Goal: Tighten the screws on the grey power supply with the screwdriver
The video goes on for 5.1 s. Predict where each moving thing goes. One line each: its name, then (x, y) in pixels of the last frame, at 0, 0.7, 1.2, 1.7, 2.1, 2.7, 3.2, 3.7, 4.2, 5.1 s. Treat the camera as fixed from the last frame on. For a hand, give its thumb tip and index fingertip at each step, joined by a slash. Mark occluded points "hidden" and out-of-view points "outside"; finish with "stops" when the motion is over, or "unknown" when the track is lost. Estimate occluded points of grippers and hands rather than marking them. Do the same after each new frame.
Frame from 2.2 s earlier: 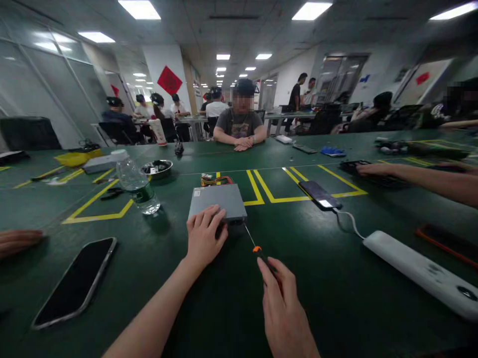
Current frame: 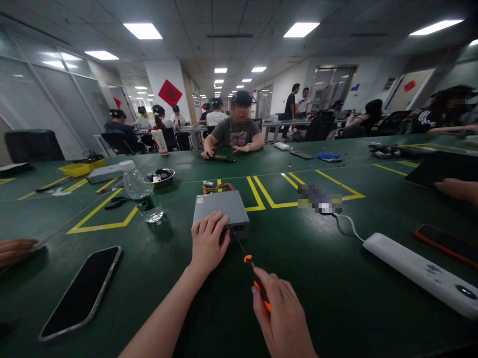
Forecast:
orange and black screwdriver: (250, 265) (243, 265) (243, 266) (244, 263) (239, 264) (241, 264) (241, 261) (238, 266) stops
left hand: (226, 232)/(229, 219) (226, 232)/(229, 219) (226, 232)/(229, 218) (234, 239)/(239, 239) (230, 237)/(239, 231) (228, 230)/(232, 213) stops
right hand: (260, 289)/(254, 271) (252, 294)/(245, 272) (246, 291)/(241, 274) (241, 290)/(238, 272) (237, 320)/(233, 299) (248, 298)/(238, 294) (248, 291)/(237, 291) (246, 304)/(239, 302) (244, 301)/(235, 300) (241, 302)/(230, 298)

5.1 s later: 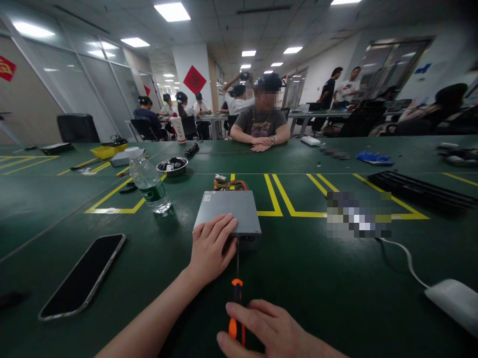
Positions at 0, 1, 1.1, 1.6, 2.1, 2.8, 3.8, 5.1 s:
right hand: (236, 349)/(222, 339) outside/(237, 346) outside/(238, 349) outside/(229, 338) outside/(225, 336) outside/(231, 338) outside/(232, 335) outside/(239, 332)

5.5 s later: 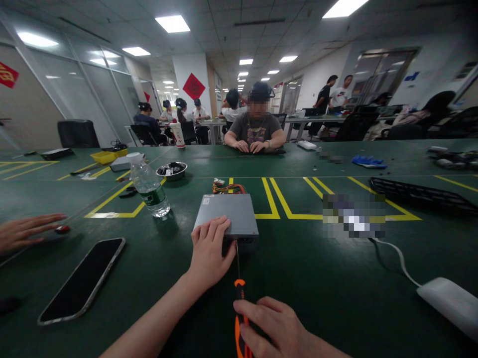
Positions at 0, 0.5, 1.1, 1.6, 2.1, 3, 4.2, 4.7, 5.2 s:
orange and black screwdriver: (240, 290) (238, 291) (239, 290) (240, 290) (262, 299) (267, 289) (261, 291) stops
right hand: (248, 351)/(237, 333) (246, 345)/(236, 333) outside/(231, 331) outside/(240, 337) outside/(258, 351) outside/(267, 335) outside/(257, 340) outside/(258, 338) outside/(252, 335)

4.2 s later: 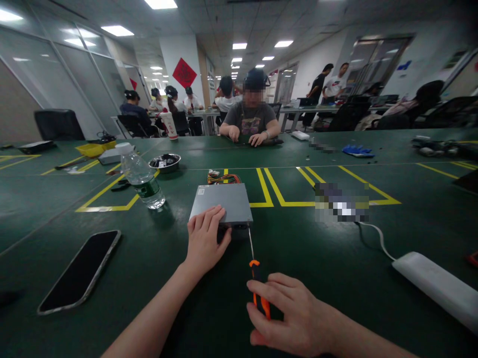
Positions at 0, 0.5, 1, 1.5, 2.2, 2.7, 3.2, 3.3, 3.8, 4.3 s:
right hand: (256, 335)/(252, 312) (255, 345)/(252, 310) (254, 340)/(247, 308) (262, 338)/(251, 309) (256, 338)/(258, 317) (259, 339)/(257, 319) (253, 341)/(257, 318) (255, 349)/(256, 315) (252, 341)/(246, 304) (252, 340)/(243, 306)

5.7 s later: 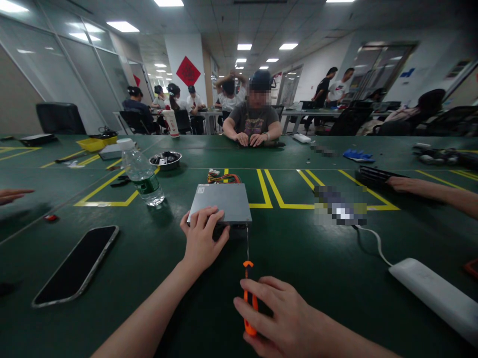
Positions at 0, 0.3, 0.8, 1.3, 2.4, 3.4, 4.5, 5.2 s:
orange and black screwdriver: (249, 271) (249, 272) (248, 272) (249, 271) (252, 272) (239, 271) (235, 270) (233, 272)
right hand: (249, 336)/(237, 305) (245, 343)/(243, 304) (243, 341)/(238, 302) (247, 334)/(239, 306) (247, 337)/(249, 310) (244, 336)/(242, 310) (236, 334)/(238, 321) (234, 337)/(227, 312)

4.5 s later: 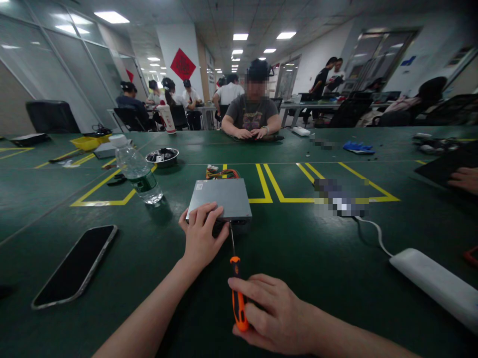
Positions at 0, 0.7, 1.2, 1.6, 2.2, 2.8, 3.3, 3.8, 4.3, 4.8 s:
right hand: (237, 330)/(239, 316) (236, 333)/(229, 308) (235, 333)/(235, 310) (237, 333)/(231, 308) (239, 331)/(237, 304) (237, 336)/(223, 306) (237, 335)/(228, 307) (235, 339)/(231, 307) (236, 338)/(233, 302) (238, 336)/(238, 302)

